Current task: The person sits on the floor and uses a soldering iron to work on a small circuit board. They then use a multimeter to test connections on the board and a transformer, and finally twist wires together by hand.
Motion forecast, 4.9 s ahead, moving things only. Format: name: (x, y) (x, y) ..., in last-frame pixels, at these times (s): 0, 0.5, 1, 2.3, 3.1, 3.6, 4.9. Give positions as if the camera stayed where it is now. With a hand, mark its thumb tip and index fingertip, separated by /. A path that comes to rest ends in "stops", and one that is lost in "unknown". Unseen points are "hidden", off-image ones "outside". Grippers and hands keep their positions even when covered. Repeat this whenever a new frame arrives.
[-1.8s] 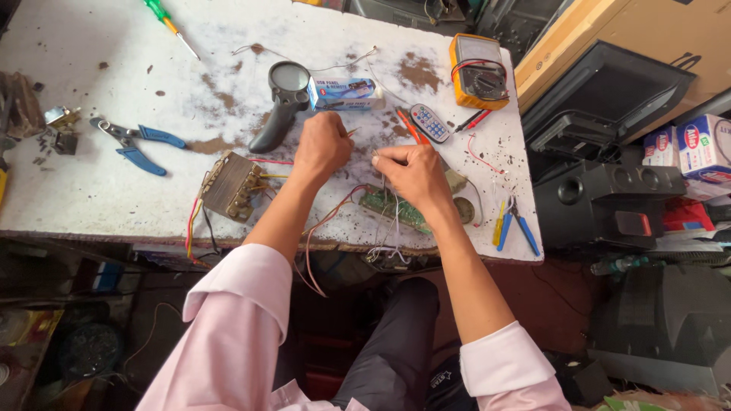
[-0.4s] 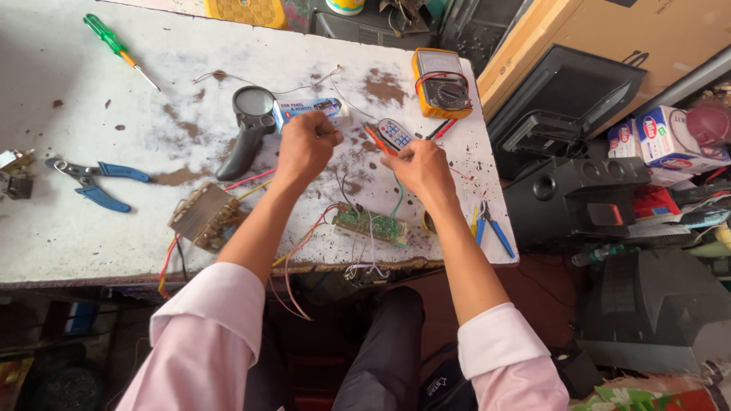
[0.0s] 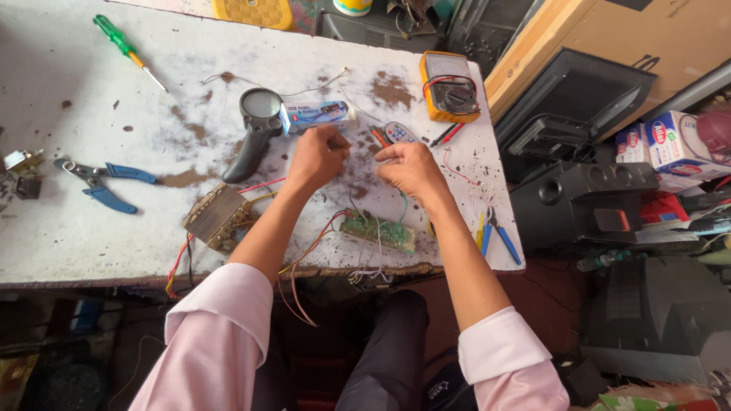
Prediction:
thin green wire: (404, 207) (394, 209) hidden (360, 167) (371, 187) (374, 188) (386, 208)
left hand: (351, 148)/(349, 143) (354, 152)/(351, 147) (353, 149)/(350, 151) (351, 147)/(351, 151) (349, 156)/(351, 156) (348, 160)/(349, 162) (353, 157)/(350, 149)
right hand: (380, 169)/(379, 159) (370, 154)/(370, 148) (360, 149)/(363, 145) (359, 145)/(360, 145) (360, 154)/(350, 147) (365, 142)/(367, 148) (366, 169)/(370, 171)

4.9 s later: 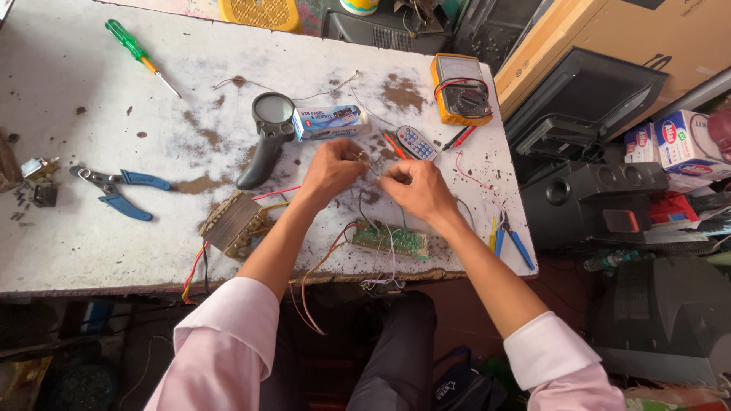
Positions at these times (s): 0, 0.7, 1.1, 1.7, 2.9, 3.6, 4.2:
thin green wire: (402, 216) (395, 186) (397, 184) (388, 187) (401, 207) (404, 206) (399, 201)
left hand: (369, 164)/(366, 156) (374, 171)/(381, 162) (378, 172)/(382, 165) (380, 177)/(379, 171) stops
right hand: (383, 177)/(386, 178) (385, 182)/(386, 173) (386, 179)/(388, 173) (395, 182)/(387, 168) (395, 173)/(394, 165) (384, 171)/(391, 176) (412, 174)/(413, 173)

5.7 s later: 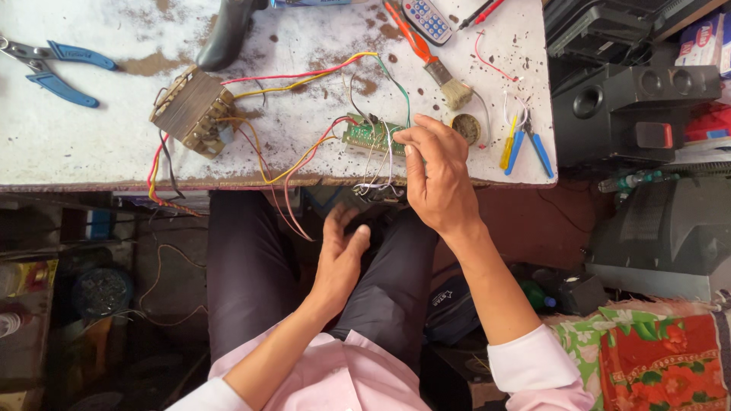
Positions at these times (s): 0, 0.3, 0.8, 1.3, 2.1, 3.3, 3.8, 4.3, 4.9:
left hand: (364, 230)/(345, 204) (362, 207)/(355, 189) (362, 201)/(364, 190) (356, 203)/(358, 200) (354, 196)/(357, 193) (356, 204)/(360, 195) (355, 198)/(360, 190) (357, 198)/(372, 195) (360, 198)/(369, 189)
right hand: (408, 148)/(401, 136) (412, 146)/(403, 131) (423, 202)/(429, 187) (399, 201)/(403, 185) (378, 189)/(380, 185) (378, 195)/(379, 187) (391, 189)/(384, 184) (385, 199)/(384, 189) (382, 196)/(385, 191)

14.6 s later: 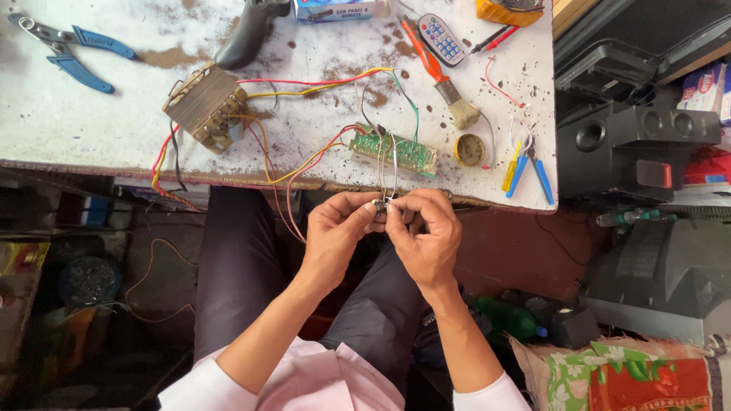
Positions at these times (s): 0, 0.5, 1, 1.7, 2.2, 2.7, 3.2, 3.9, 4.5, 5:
small potentiometer with white wires: (382, 207) (383, 206) (385, 207) (403, 198) (418, 188) (426, 179) (426, 175) stops
left hand: (371, 207)/(379, 198) (376, 207)/(381, 196) (377, 209)/(382, 198) (397, 205)/(399, 194) (409, 191)/(411, 179) (421, 179)/(419, 171) (423, 176)/(416, 173) (421, 175)/(414, 173) stops
right hand: (391, 208)/(397, 205) (389, 207)/(397, 205) (392, 208)/(399, 208) (410, 200)/(416, 204) (425, 189)/(429, 192) (433, 183)/(434, 183) (434, 179)/(434, 178) (429, 178)/(430, 179) stops

